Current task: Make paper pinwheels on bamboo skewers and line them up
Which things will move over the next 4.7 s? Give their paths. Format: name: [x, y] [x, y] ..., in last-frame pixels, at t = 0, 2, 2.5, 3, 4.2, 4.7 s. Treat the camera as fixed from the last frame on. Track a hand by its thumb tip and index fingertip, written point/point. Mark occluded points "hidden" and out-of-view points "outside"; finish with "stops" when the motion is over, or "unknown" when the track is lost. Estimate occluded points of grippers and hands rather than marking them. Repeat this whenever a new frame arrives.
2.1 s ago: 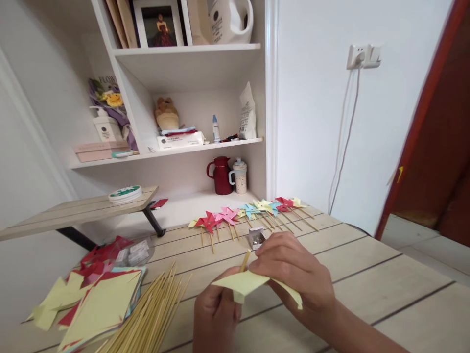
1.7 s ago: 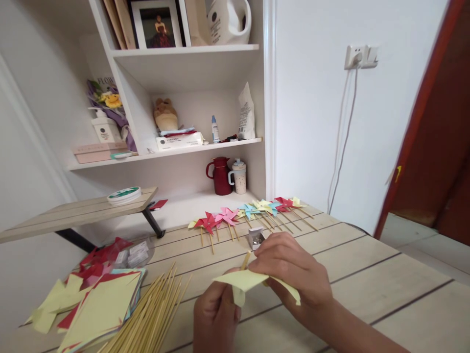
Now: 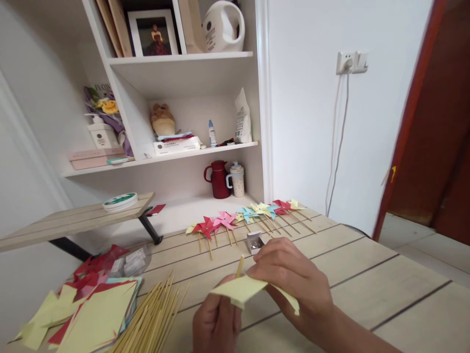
yellow paper pinwheel on a bamboo skewer: [248, 287] [251, 293] [255, 305] [260, 309] [257, 294] [250, 277]
left hand: [238, 288]/[240, 294] [226, 304]/[240, 293] [225, 314]/[230, 290] [230, 316]/[234, 295] [229, 303]/[235, 285] [228, 294]/[234, 277]
right hand: [262, 278]/[250, 277] [266, 283]/[251, 287] [269, 287]/[256, 280] [277, 287]/[254, 290] [263, 274]/[252, 280] [255, 266]/[248, 269]

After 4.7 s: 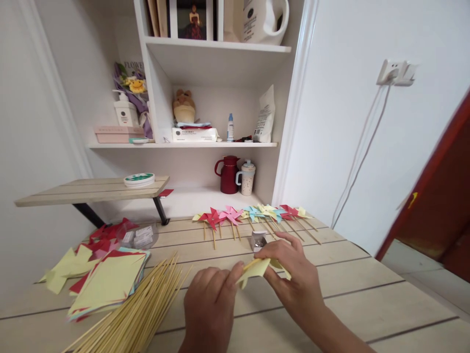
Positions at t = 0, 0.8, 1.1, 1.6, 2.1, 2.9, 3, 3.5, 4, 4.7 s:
yellow paper pinwheel on a bamboo skewer: [259, 269] [218, 249] [208, 245] [214, 245] [216, 247] [209, 245] [210, 244] [202, 240] [213, 240] [238, 201]
left hand: [236, 280]/[244, 266] [223, 263]/[223, 261] [214, 259]/[216, 262] [220, 257]/[220, 263] [223, 261]/[224, 266] [219, 258]/[221, 261] [223, 260]/[226, 261] [217, 257]/[219, 259] [223, 262]/[227, 264] [235, 266]/[236, 263]
right hand: [265, 260]/[258, 261] [251, 250]/[249, 244] [223, 286]/[224, 285] [213, 303]/[219, 296] [219, 288]/[222, 297] [223, 283]/[232, 288] [225, 280]/[233, 286] [226, 276]/[230, 292] [224, 286]/[234, 301] [252, 228]/[255, 237]

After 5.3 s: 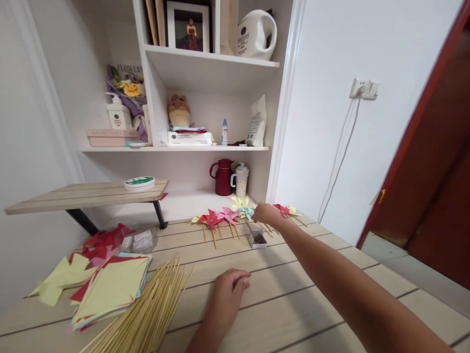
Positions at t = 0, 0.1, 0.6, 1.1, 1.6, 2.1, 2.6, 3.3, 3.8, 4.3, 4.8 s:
yellow paper pinwheel on a bamboo skewer: [241, 205] [241, 207] [240, 210] [239, 214] stops
small box of pins: [258, 237] [258, 237] [258, 237] [258, 237] [258, 237] [258, 237] [257, 239] [263, 256] stops
left hand: [246, 279]/[253, 277] [246, 279]/[253, 278] [245, 280]/[253, 278] [246, 279]/[253, 278] [246, 279]/[253, 279] [245, 279]/[252, 279] [246, 281]/[253, 280] [248, 282]/[255, 282] [249, 283]/[256, 285] stops
right hand: [253, 219]/[255, 216] [253, 220]/[255, 218] [252, 221]/[253, 219] [251, 221]/[253, 219] [254, 220]/[256, 219] [267, 216]/[264, 223] [259, 238]/[256, 236] [273, 236]/[267, 238] [273, 245]/[266, 247] [274, 246]/[265, 243] [272, 244]/[265, 241]

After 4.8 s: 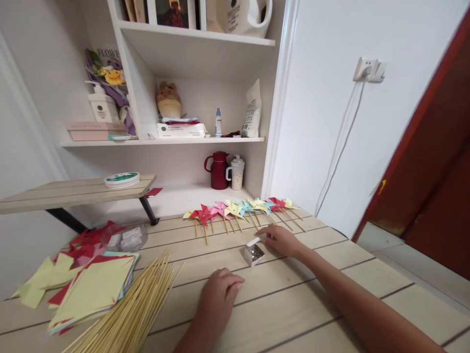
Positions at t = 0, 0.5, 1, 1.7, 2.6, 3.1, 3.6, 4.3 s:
yellow paper square with diagonal cuts: [94, 288] [94, 288] [94, 288] [94, 288] [93, 289] [83, 298] [86, 292] [91, 284]
left hand: [239, 283]/[246, 285] [238, 285]/[247, 285] [237, 309]/[241, 295] [130, 277]/[149, 255] [94, 317]/[111, 287] [94, 307]/[108, 290] unknown
right hand: [265, 239]/[258, 235] [254, 238]/[247, 238] [218, 268]/[217, 274] [216, 289]/[217, 297] [215, 290]/[216, 299] stops

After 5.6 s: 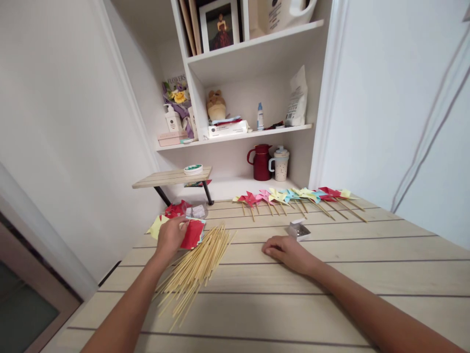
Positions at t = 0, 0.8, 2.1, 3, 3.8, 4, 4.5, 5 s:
yellow paper square with diagonal cuts: [175, 225] [178, 230] [285, 217] [272, 239] [264, 234] [263, 234] [252, 227] [255, 229]
left hand: [184, 223]/[187, 222] [187, 236]/[188, 239] [274, 239]/[280, 227] [261, 230]/[265, 227] [260, 226]/[261, 220] [260, 229]/[259, 224] [247, 224]/[250, 220] [250, 226]/[255, 222]
right hand: [268, 250]/[267, 257] [268, 251]/[266, 258] [284, 219]/[281, 217] [276, 235]/[282, 242] [275, 232]/[273, 218] [275, 231]/[273, 217] [275, 243]/[260, 234] [274, 239]/[267, 238]

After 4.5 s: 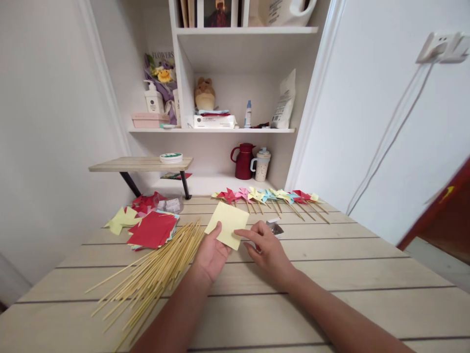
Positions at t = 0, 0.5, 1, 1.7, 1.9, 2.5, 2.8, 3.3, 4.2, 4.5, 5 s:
yellow paper square with diagonal cuts: [228, 225] [231, 227] [236, 225] [240, 226] [238, 227] [237, 237] [245, 238] [256, 221] [246, 230] [245, 231] [229, 221]
left hand: [223, 221]/[227, 217] [226, 223]/[232, 220] [234, 225]/[235, 219] [246, 233]/[245, 226] [245, 233]/[242, 226] [237, 237]/[244, 230] [243, 243]/[248, 234] [229, 219]/[233, 219] [245, 233]/[246, 234] [244, 233]/[243, 235] [227, 223]/[228, 224]
right hand: [250, 242]/[236, 232] [249, 238]/[242, 237] [248, 234]/[248, 239] [249, 233]/[250, 242] [247, 234]/[248, 242] [249, 235]/[249, 217] [251, 236]/[246, 233] [257, 223]/[253, 223] [247, 234]/[245, 233] [247, 232]/[244, 233] [250, 239]/[241, 225]

